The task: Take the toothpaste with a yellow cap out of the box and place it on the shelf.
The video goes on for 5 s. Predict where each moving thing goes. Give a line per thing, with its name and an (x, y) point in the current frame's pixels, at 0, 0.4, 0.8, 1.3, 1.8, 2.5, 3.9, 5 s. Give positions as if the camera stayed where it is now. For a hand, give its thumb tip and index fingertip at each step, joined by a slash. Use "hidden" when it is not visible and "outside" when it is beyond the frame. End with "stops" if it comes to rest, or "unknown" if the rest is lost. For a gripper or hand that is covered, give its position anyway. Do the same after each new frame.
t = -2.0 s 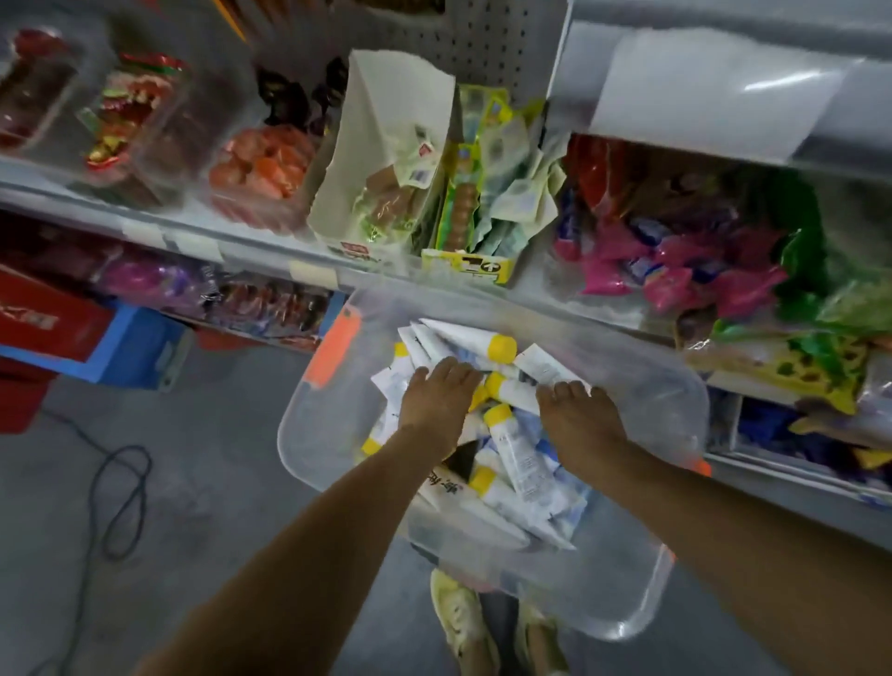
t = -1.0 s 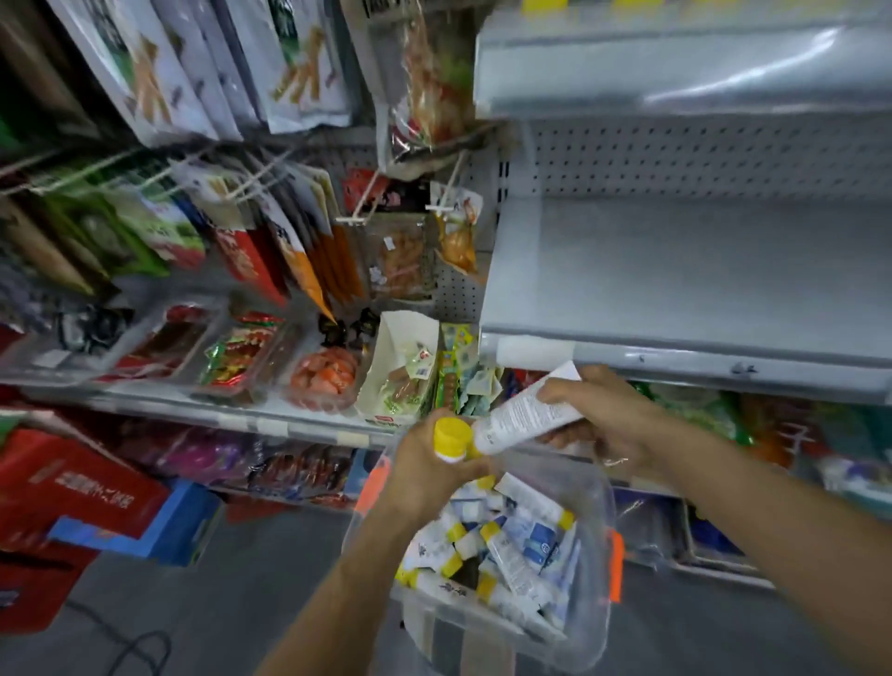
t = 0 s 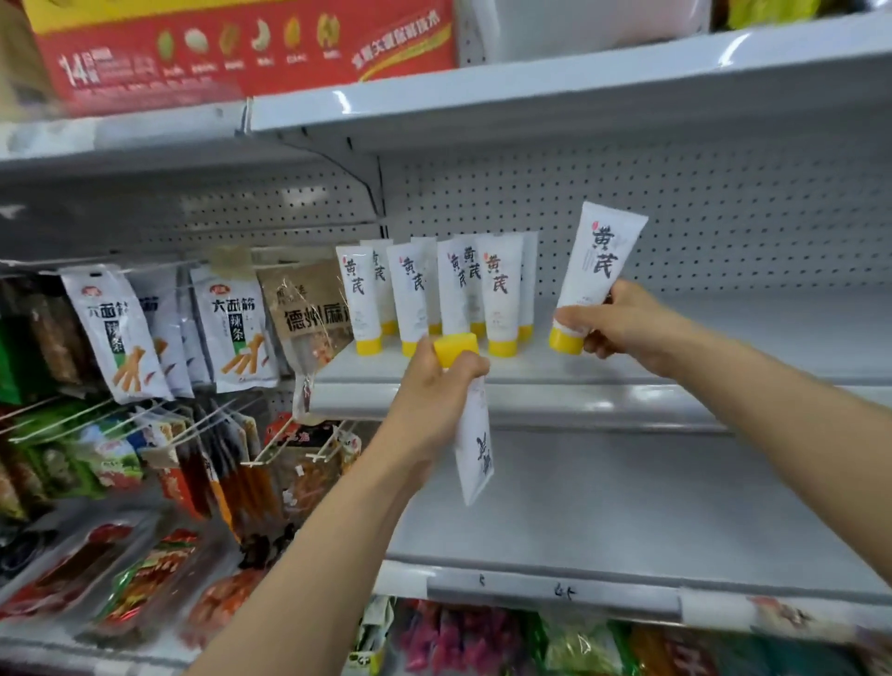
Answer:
white toothpaste tube with yellow cap: (595, 275) (573, 283) (569, 282) (594, 269) stops
white toothpaste tube with yellow cap: (471, 422) (526, 376) (540, 349) (561, 293) (569, 294) (559, 290) hidden (557, 291)
white toothpaste tube with yellow cap: hidden hidden hidden hidden hidden hidden outside (360, 589)
white toothpaste tube with yellow cap: hidden hidden hidden hidden hidden hidden outside (315, 657)
left hand: (488, 358)/(475, 354) (523, 321)/(500, 328) (505, 311)/(485, 314) (575, 329)/(550, 316) (539, 345)/(528, 331) (499, 360)/(493, 351) outside outside/(330, 673)
right hand: (556, 316)/(563, 309) (552, 315)/(566, 294) (572, 317)/(595, 294) (552, 293)/(548, 316) (546, 322)/(573, 292) (544, 334)/(576, 306) outside (388, 605)/(381, 620)

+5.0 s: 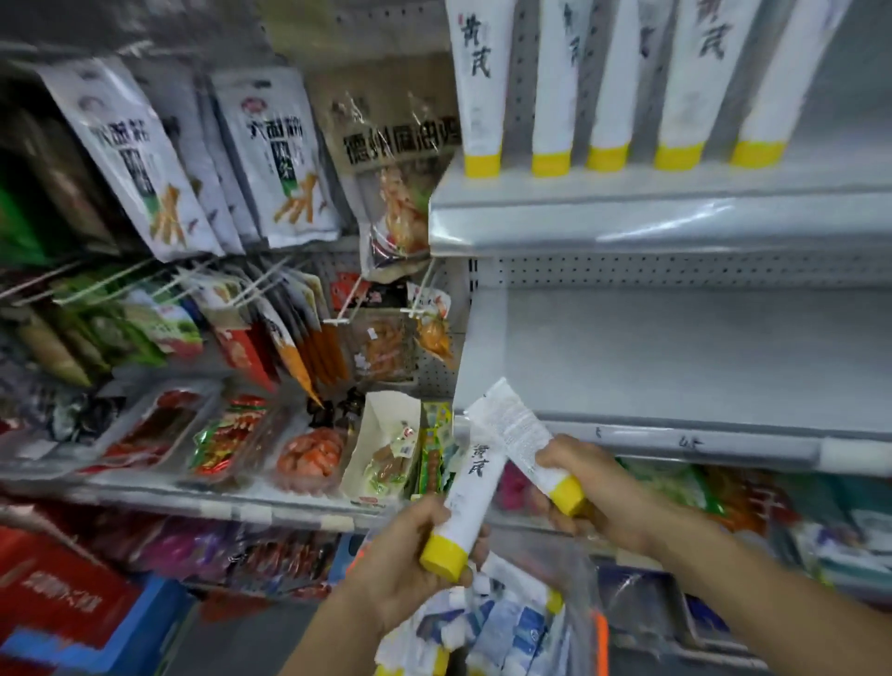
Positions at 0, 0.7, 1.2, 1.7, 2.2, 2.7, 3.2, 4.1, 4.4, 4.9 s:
white toothpaste tube with yellow cap: (524, 442) outside outside outside outside stops
white toothpaste tube with yellow cap: (467, 505) (767, 204) (827, 76) (835, 56) outside outside outside hidden hidden hidden
left hand: (460, 522)/(483, 518) (752, 253)/(765, 197) (866, 115)/(813, 54) (885, 91)/(830, 55) outside outside/(874, 89) (866, 131)/(846, 115) (439, 561)/(435, 555) (433, 636)/(435, 619) (432, 647)/(432, 610)
right hand: (536, 457)/(531, 471) outside/(865, 119) (863, 98)/outside (838, 109)/(854, 90) (884, 123)/(885, 111) (852, 139)/(857, 114) (849, 137)/(861, 116) (508, 590)/(506, 579) (496, 669)/(488, 658) outside/(460, 648)

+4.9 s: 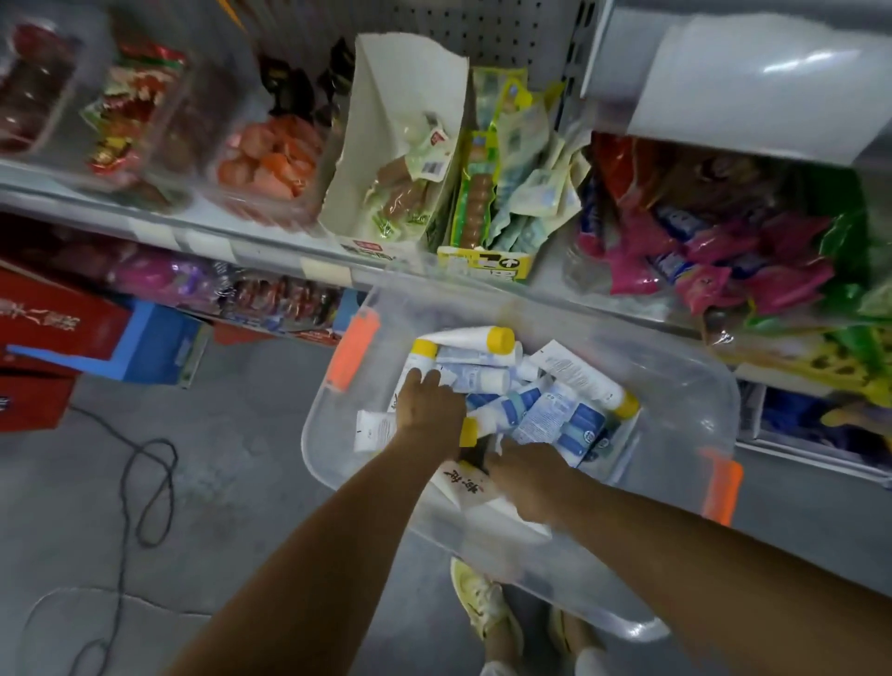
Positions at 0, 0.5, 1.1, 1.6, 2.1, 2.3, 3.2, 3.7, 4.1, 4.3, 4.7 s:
white toothpaste tube with yellow cap: (513, 488) (637, 393) hidden hidden hidden hidden hidden hidden hidden hidden hidden
white toothpaste tube with yellow cap: (414, 372) (451, 389) hidden hidden hidden hidden hidden hidden hidden hidden hidden
left hand: (455, 439)/(457, 396) (424, 378)/(397, 360) unknown
right hand: (519, 488)/(490, 442) (631, 359)/(639, 393) unknown

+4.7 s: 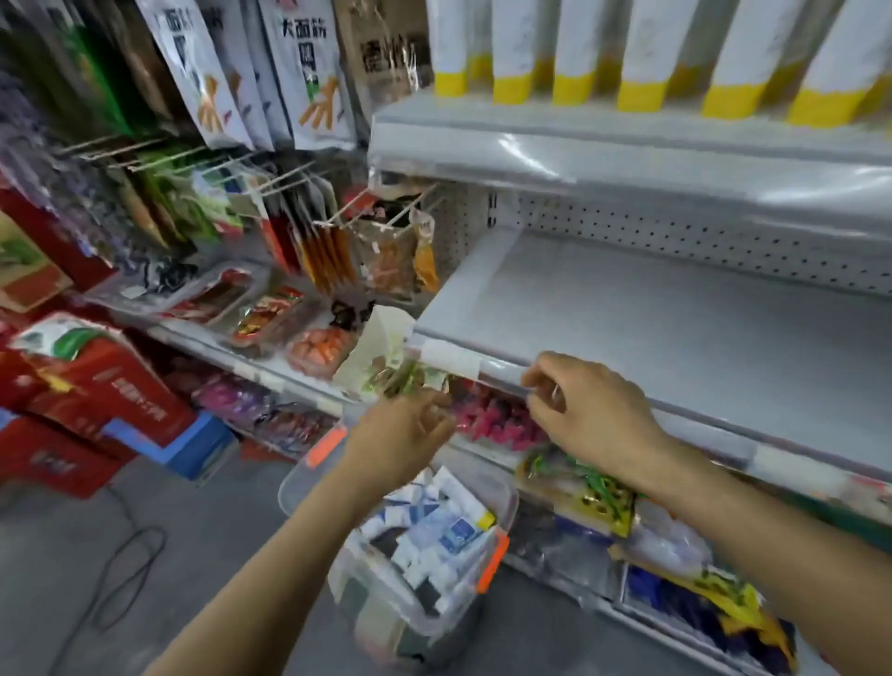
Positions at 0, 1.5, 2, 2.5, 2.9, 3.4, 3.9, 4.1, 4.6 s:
white toothpaste tube with yellow cap: (464, 498) (421, 494) (483, 435) outside outside outside hidden hidden hidden
white toothpaste tube with yellow cap: hidden (372, 473) (427, 453) (634, 315) outside outside outside outside outside
left hand: (454, 419)/(452, 402) (388, 478)/(378, 477) (425, 474)/(437, 440) (682, 335)/(646, 299) outside outside outside outside outside
right hand: (528, 393)/(520, 382) (424, 511)/(446, 497) (483, 444)/(486, 438) (778, 320)/(741, 292) outside outside outside outside outside

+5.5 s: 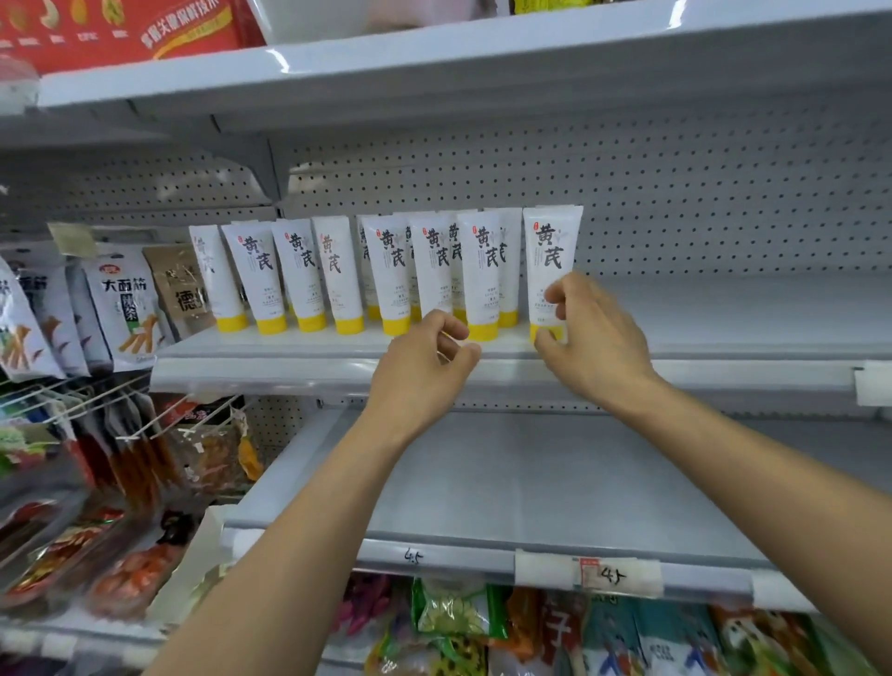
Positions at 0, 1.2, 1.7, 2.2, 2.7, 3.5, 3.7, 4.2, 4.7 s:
white toothpaste tube with yellow cap: hidden outside outside (181, 674) (132, 617) (823, 370) (801, 236) (674, 239) (730, 208)
white toothpaste tube with yellow cap: hidden outside outside outside (129, 627) (522, 397) (547, 350) (531, 319) (523, 310)
left hand: (475, 340)/(468, 336) outside outside outside (164, 626)/(180, 602) (532, 396)/(529, 380) (556, 339)/(540, 322) (543, 314)/(530, 301) (525, 312)/(525, 294)
right hand: (546, 326)/(552, 296) outside outside outside (166, 640)/(206, 623) (581, 386)/(598, 341) (611, 296)/(635, 262) (589, 302)/(612, 273) (614, 284)/(622, 262)

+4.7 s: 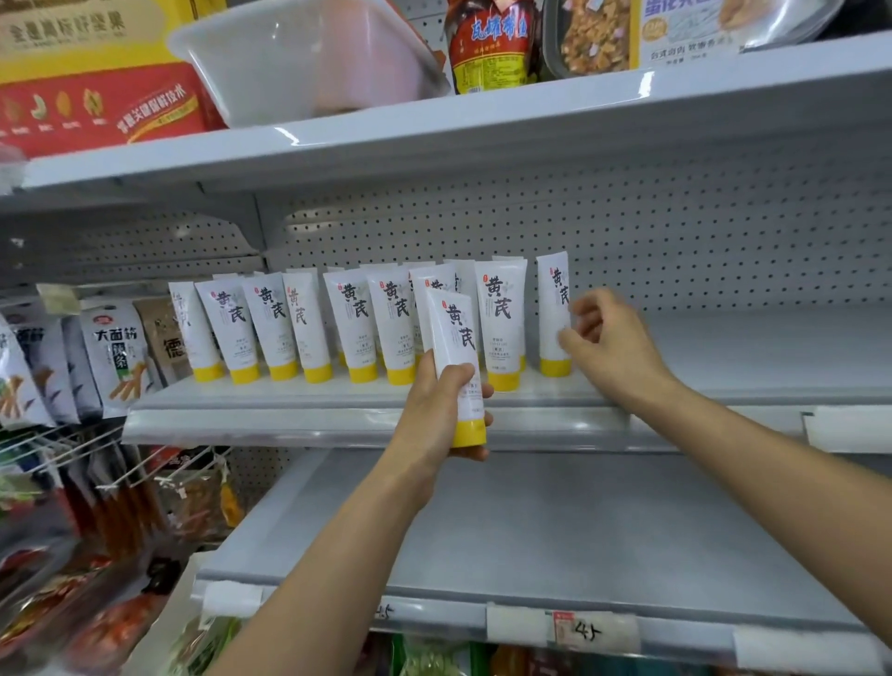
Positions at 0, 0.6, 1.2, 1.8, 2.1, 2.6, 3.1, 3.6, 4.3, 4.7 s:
white toothpaste tube with yellow cap: (459, 365) (551, 301) (554, 316) stops
white toothpaste tube with yellow cap: outside outside outside outside outside outside outside outside (317, 668) (477, 501)
white toothpaste tube with yellow cap: outside outside outside outside outside outside outside outside outside (401, 548)
left hand: (465, 365)/(467, 347) (499, 378)/(496, 364) (485, 406)/(490, 399) (369, 550)/(368, 523) (145, 663)/(148, 649) outside outside outside outside (465, 584)/(452, 552)
right hand: (560, 333)/(568, 311) (532, 356)/(547, 331) (541, 375)/(566, 350) (444, 533)/(440, 490) (238, 649)/(246, 625) outside outside outside (325, 673)/(327, 669) (432, 546)/(438, 546)

